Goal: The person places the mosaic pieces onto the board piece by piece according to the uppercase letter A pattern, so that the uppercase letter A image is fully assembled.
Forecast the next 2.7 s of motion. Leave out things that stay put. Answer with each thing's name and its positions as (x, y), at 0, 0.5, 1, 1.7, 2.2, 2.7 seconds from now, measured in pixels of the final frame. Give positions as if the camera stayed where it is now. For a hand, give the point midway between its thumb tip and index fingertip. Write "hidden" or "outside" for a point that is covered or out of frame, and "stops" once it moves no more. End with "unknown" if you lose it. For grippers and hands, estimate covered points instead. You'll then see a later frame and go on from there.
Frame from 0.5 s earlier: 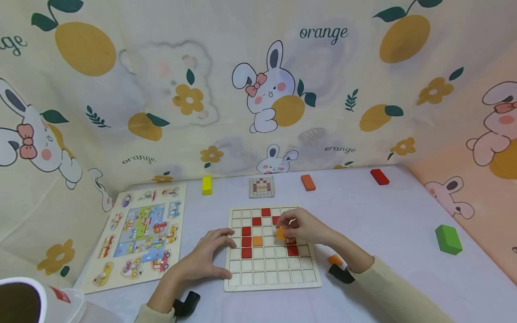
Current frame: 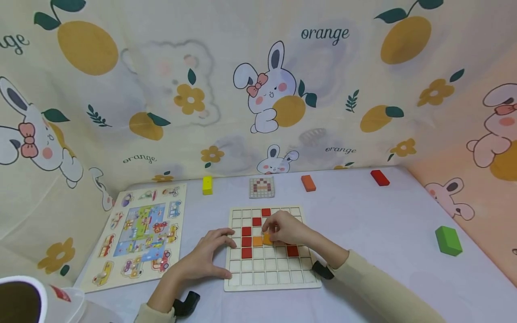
orange square mosaic tile: (335, 261) (335, 261) (335, 261) (335, 263) (309, 246) (279, 238)
right hand: (271, 236) (272, 239) (304, 239) (331, 263) (310, 249) (282, 235)

